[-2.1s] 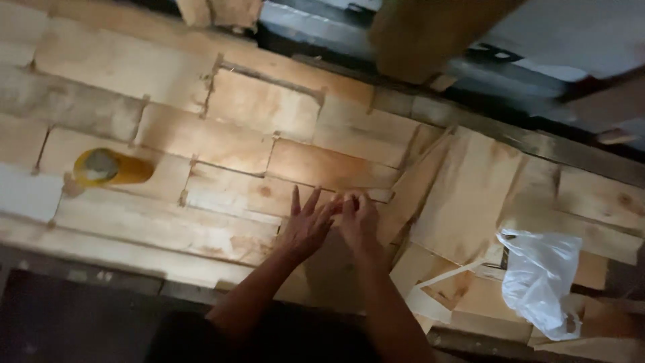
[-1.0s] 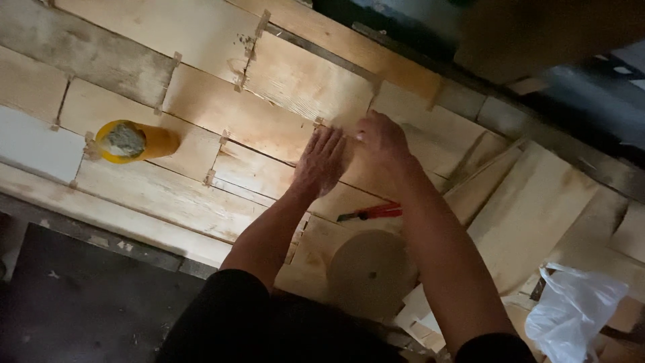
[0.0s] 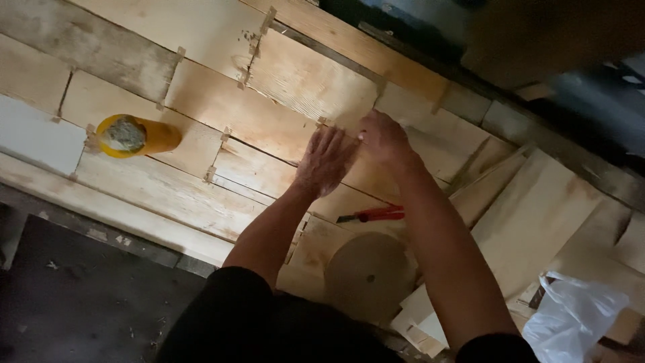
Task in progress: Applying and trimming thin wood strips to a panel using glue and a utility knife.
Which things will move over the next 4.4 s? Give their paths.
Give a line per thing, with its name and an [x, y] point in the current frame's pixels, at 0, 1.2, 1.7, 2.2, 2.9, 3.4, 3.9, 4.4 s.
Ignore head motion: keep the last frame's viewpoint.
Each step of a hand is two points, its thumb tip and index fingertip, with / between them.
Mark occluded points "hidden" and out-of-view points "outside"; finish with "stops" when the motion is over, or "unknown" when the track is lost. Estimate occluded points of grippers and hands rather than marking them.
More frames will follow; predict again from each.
left hand: [347, 164]/[357, 137] [341, 166]/[348, 139] [335, 171]/[340, 144] [336, 165]/[334, 136] [333, 164]/[337, 132] [334, 179]/[327, 150] [228, 314]/[225, 306] [161, 322]/[160, 317]
right hand: [363, 138]/[367, 130] [342, 126]/[353, 117] [362, 121]/[375, 119] [369, 110]/[380, 111] [349, 158]/[367, 126] [358, 319]/[363, 310] [331, 329]/[332, 320] [274, 317]/[276, 304]

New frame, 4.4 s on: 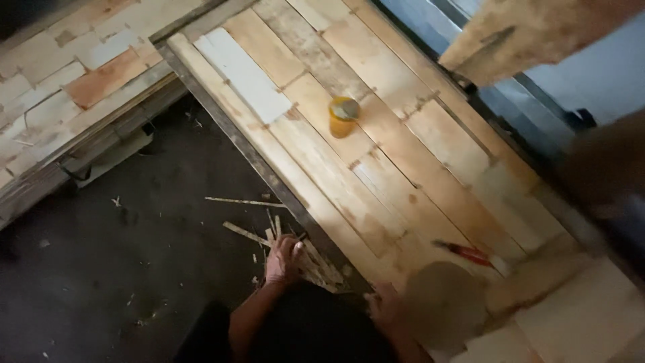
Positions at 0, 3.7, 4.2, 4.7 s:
left hand: [301, 245]/[297, 243] [329, 50]/[325, 45] [321, 50]/[319, 48] [318, 47]/[318, 48]

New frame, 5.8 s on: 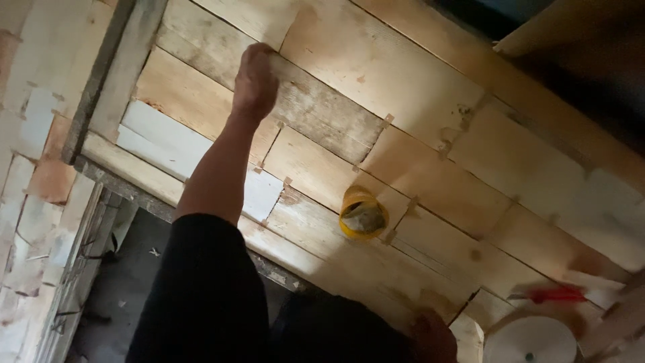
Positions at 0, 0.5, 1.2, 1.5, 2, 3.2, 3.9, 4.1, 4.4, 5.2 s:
thin wood sliver: hidden [276, 171] outside outside outside hidden hidden hidden hidden hidden
left hand: [266, 68]/[273, 59] [261, 162]/[274, 166] outside [394, 351]/[394, 341] outside/[414, 348] outside outside/[483, 360] [473, 354]/[483, 352] [467, 350]/[474, 350] [455, 352]/[463, 348]
right hand: [413, 320]/[416, 313] [414, 316]/[419, 305] outside outside outside outside outside outside outside outside

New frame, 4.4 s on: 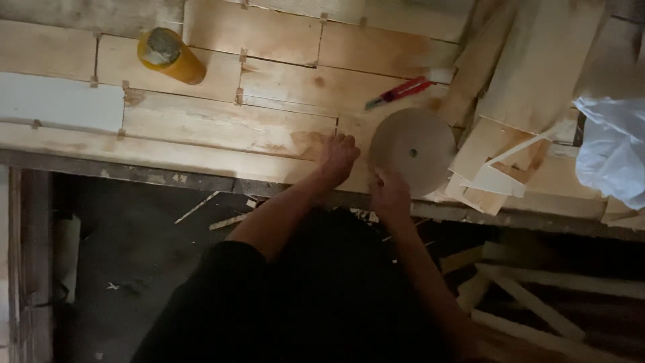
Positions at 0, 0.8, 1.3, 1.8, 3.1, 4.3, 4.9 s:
large roll of paper tape: [413, 153] [411, 148] [407, 154] [404, 152] [402, 156] [414, 125] [414, 125]
perforated brown tape strip: hidden hidden hidden hidden [343, 165] [250, 132] [127, 65]
left hand: [350, 159]/[355, 157] [343, 167]/[347, 160] [350, 164]/[348, 162] [346, 171]/[345, 156] [340, 162]/[334, 165] [243, 126]/[241, 131] [97, 72]/[93, 68]
right hand: [370, 178]/[375, 170] [356, 162]/[356, 158] [346, 166]/[350, 158] [347, 174]/[350, 170] [348, 167]/[348, 164] [254, 137]/[253, 134] [152, 63]/[151, 58]

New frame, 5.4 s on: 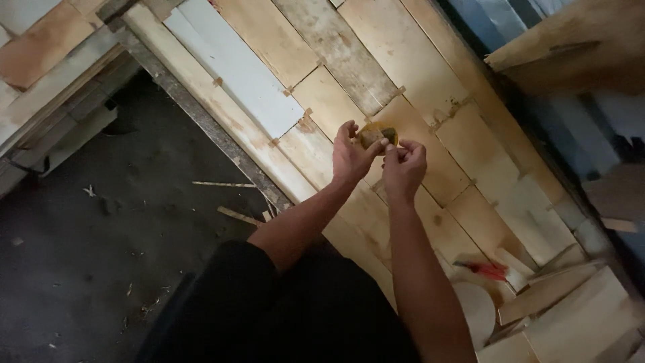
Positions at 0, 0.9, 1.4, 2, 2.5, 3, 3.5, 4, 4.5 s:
perforated brown tape strip: [378, 138] [385, 130] [378, 132] [394, 143] [395, 135] [388, 132] [368, 125] [390, 138] [382, 143]
left hand: [385, 143]/[351, 122] [391, 146]/[366, 119] [387, 130]/[368, 120] [385, 135]/[380, 132] [382, 132]/[375, 136] [381, 132]/[374, 136] [344, 128]/[344, 130] [373, 137]/[371, 142] [370, 141]/[368, 145]
right hand: [391, 144]/[403, 142] [399, 140]/[411, 140] [413, 159]/[424, 155] [407, 147]/[421, 141] [410, 142]/[438, 135] [387, 132]/[411, 129] [402, 137]/[421, 134] [421, 138]/[430, 139] [394, 136]/[420, 136]

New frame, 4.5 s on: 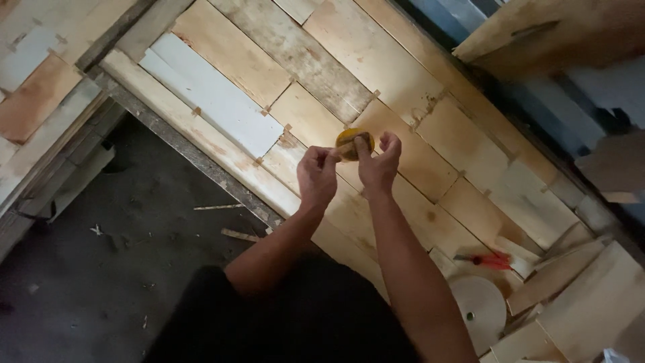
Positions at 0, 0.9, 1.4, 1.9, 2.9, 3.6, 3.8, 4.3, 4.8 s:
red utility knife: [486, 260] [500, 274] [497, 287] [491, 273] [305, 24] outside outside outside outside
perforated brown tape strip: [348, 149] [343, 214] [324, 264] [360, 240] [295, 71] [285, 34] [288, 22] [287, 7] [287, 8]
left hand: [334, 151]/[333, 155] [320, 221]/[319, 222] [293, 281]/[294, 280] [326, 245]/[330, 245] [265, 83]/[269, 87] [283, 42]/[277, 25] [283, 28]/[286, 33] [281, 11]/[280, 18] [278, 14]/[278, 20]
right hand: [359, 139]/[384, 134] [511, 278]/[511, 268] [489, 279]/[489, 277] [463, 241]/[469, 241] [313, 62]/[320, 52] [287, 26]/[297, 8] [290, 9]/outside [291, 0]/outside outside

